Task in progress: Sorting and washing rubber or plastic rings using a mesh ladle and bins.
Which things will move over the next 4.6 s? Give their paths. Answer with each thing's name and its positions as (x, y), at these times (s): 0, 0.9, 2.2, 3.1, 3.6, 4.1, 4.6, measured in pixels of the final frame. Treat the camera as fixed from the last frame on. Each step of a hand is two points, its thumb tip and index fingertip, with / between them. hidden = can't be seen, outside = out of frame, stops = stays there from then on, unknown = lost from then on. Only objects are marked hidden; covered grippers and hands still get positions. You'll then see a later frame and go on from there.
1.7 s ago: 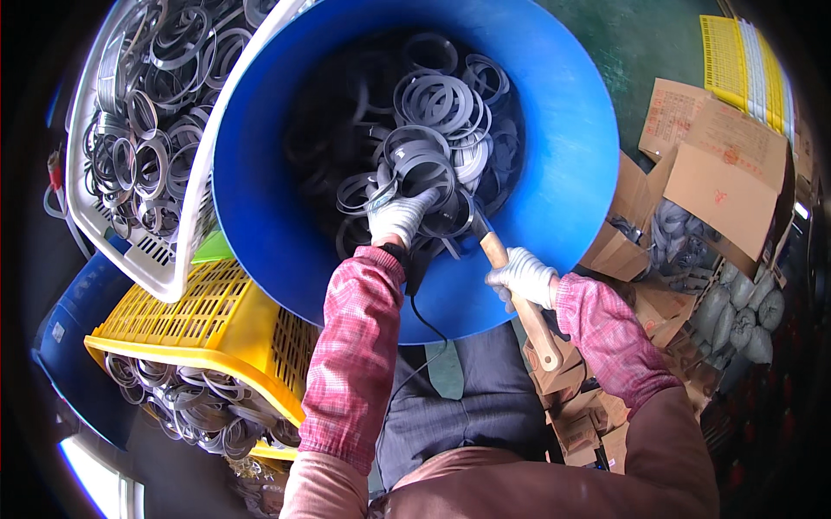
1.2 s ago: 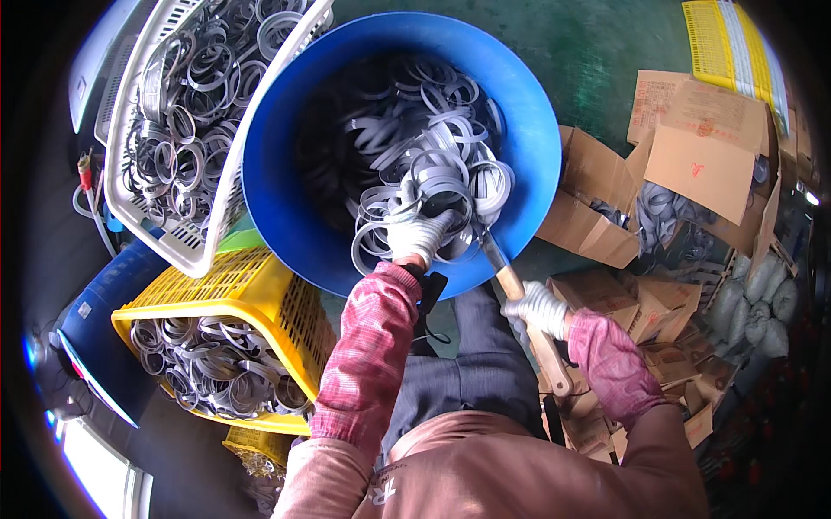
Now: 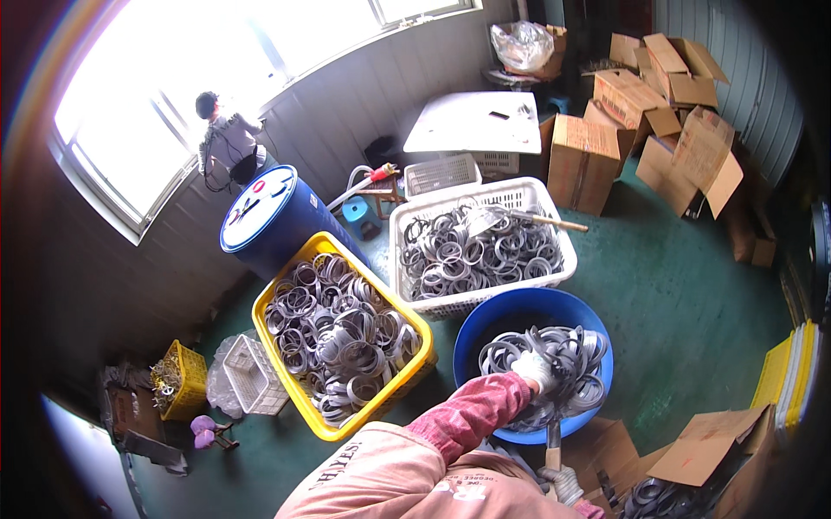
wire mesh ladle with wooden handle: (553, 422) (542, 431) (551, 430) (555, 436) (559, 441) (501, 419) (323, 362)
bunch of gray rings: (548, 366) (530, 371) (552, 370) (553, 375) (547, 386) (456, 365) (288, 327)
left hand: (558, 371)/(554, 352) (542, 385)/(537, 367) (556, 384)/(554, 359) (560, 387)/(558, 365) (553, 393)/(550, 378) (473, 372)/(469, 349) (298, 335)/(290, 320)
right hand: (541, 473)/(544, 471) (534, 475)/(534, 477) (541, 469)/(541, 470) (547, 468)/(548, 470) (548, 475)/(549, 475) (489, 472)/(495, 473) (318, 403)/(325, 402)

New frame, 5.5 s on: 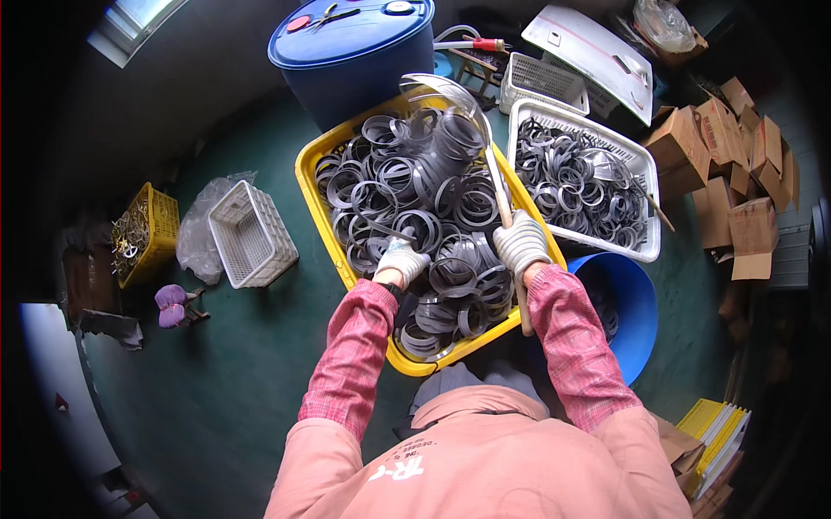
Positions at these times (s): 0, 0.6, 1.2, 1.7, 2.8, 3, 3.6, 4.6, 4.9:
wire mesh ladle with wooden handle: (492, 166) (557, 230) (600, 265) (641, 344) (529, 386) (433, 404) hidden hidden hidden
bunch of gray rings: (431, 169) (486, 204) (457, 209) (457, 209) (457, 209) (457, 209) (457, 209) hidden hidden
left hand: (427, 256)/(411, 236) (444, 274)/(441, 262) (477, 296)/(470, 278) (491, 278)/(500, 263) (271, 400)/(271, 397) (240, 386)/(241, 389) (188, 210)/(189, 219) outside outside
right hand: (503, 230)/(512, 225) (578, 317)/(582, 311) (591, 344)/(595, 340) (619, 377)/(620, 380) (555, 371)/(546, 365) (475, 320)/(477, 310) (201, 108)/(207, 112) outside outside

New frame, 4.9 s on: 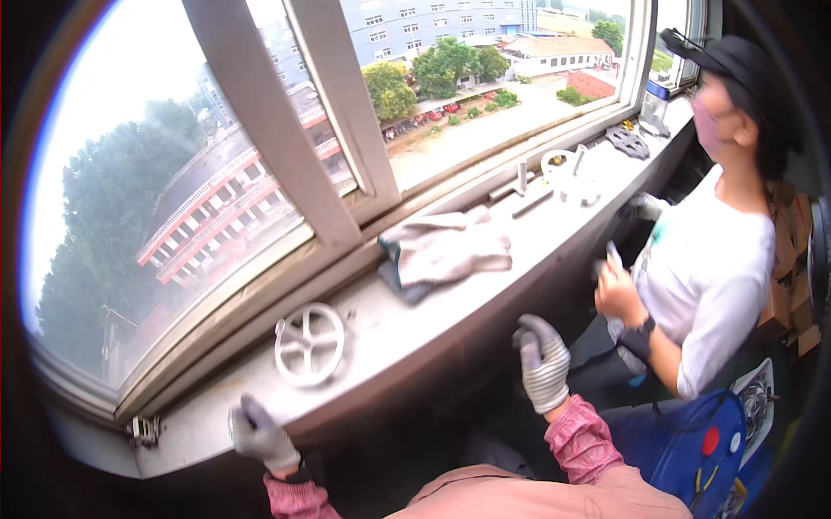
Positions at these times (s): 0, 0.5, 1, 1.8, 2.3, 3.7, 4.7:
left hand: (242, 399)/(253, 414) (255, 368)/(254, 376) (255, 371)/(256, 378) (245, 384)/(256, 398) stops
right hand: (530, 336)/(528, 320) (529, 204)/(526, 187) (535, 209)/(530, 194) (536, 210)/(530, 193) (535, 209)/(530, 194) (534, 210)/(528, 195) (533, 217)/(532, 200)

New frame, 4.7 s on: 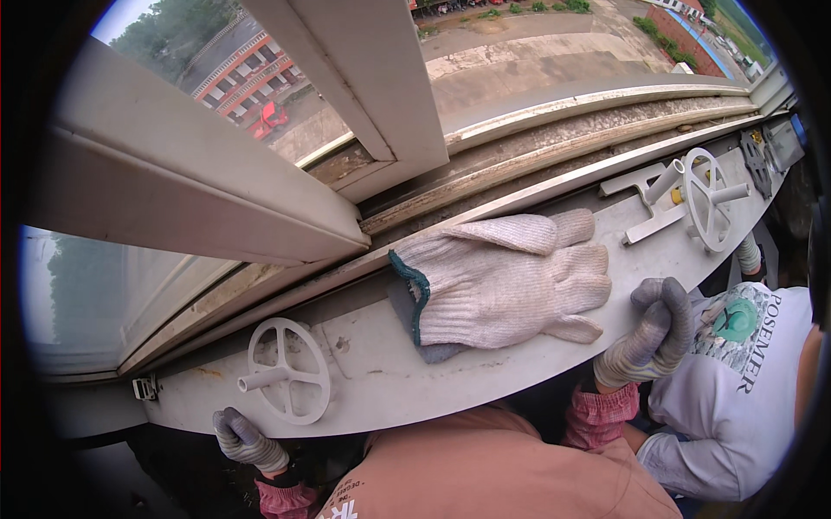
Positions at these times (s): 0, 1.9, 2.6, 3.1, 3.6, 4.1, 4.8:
right hand: (658, 308)/(672, 281) (667, 304)/(677, 278) (670, 301)/(679, 276) (675, 301)/(682, 277) stops

